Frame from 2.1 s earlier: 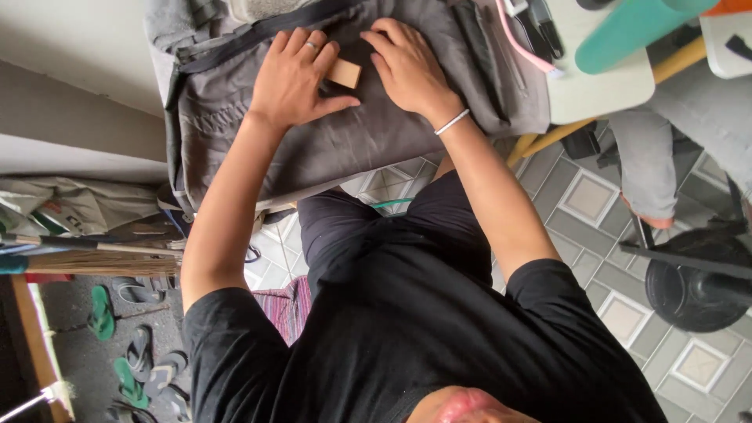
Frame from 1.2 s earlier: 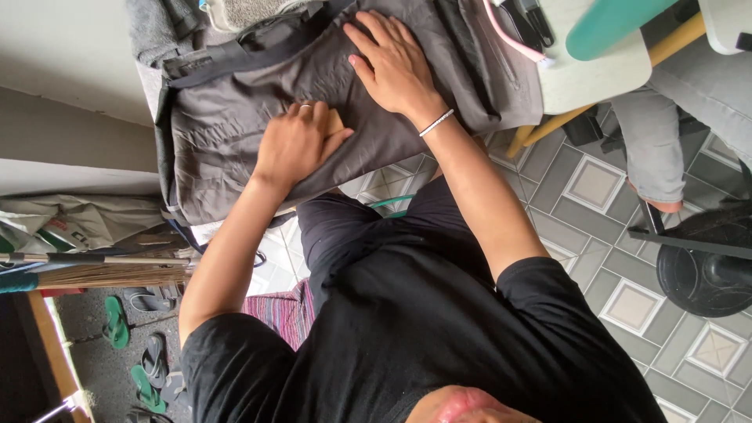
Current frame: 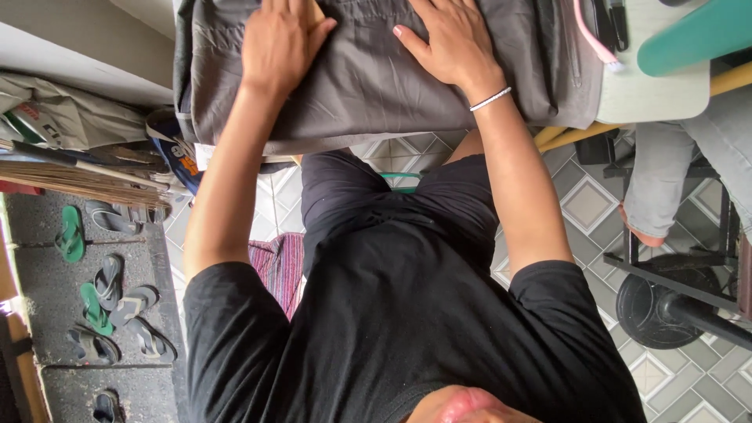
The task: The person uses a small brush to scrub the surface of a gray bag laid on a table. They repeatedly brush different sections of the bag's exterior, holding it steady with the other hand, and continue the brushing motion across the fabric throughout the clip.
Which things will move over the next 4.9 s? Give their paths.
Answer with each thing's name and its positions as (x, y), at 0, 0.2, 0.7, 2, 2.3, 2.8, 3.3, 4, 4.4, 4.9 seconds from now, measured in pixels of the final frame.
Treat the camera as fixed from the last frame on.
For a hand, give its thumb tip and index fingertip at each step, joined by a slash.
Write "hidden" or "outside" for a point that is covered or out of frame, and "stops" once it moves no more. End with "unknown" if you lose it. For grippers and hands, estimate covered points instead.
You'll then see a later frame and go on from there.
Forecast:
wooden brush with black bristles: (298, 14) (323, 56) (316, 21) outside (325, 28) (257, 35) (264, 55) (292, 83) (300, 90) (302, 89)
left hand: (335, 23)/(300, 8) (357, 64)/(321, 54) (350, 27)/(315, 21) outside (352, 34)/(318, 28) (289, 39)/(251, 38) (296, 61)/(258, 56) (322, 86)/(283, 75) (330, 94)/(291, 82) (334, 94)/(296, 81)

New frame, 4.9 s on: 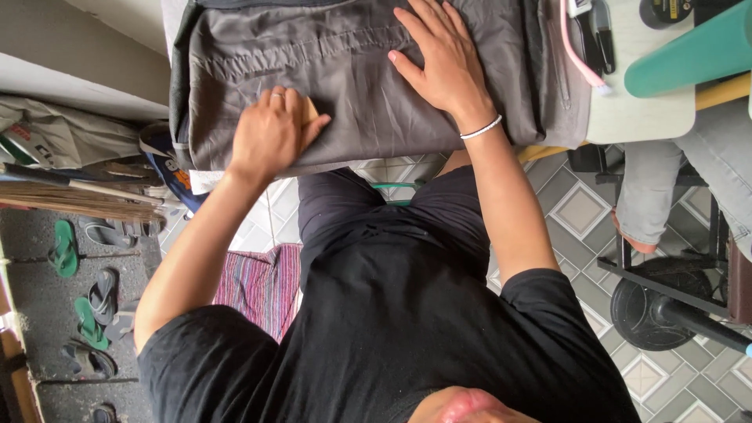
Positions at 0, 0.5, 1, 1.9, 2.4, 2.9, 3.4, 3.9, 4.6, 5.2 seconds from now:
wooden brush with black bristles: (294, 112) (282, 101) (277, 97) (292, 104) (262, 88) (257, 80) (248, 73) (238, 77) (261, 120) (252, 65)
left hand: (326, 116)/(288, 104) (318, 107)/(280, 102) (314, 104)/(278, 104) (324, 105)/(288, 109) (298, 86)/(261, 93) (291, 76)/(255, 88) (287, 73)/(250, 84) (271, 72)/(240, 88) (282, 108)/(255, 125) (278, 57)/(252, 78)

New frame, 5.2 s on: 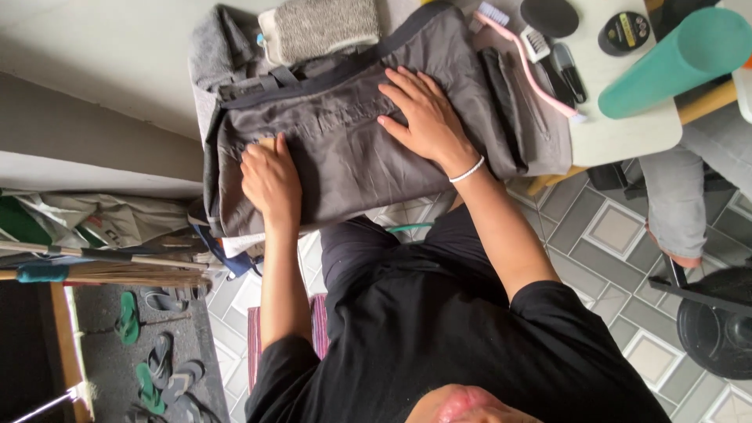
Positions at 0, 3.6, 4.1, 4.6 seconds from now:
wooden brush with black bristles: (264, 148) (370, 158) stops
small black tool with gray tip: (569, 73) (355, 95) (355, 85) (347, 90)
right hand: (382, 118)/(380, 88) (326, 103)/(323, 86) (335, 90)/(352, 85) (349, 82)/(375, 87)

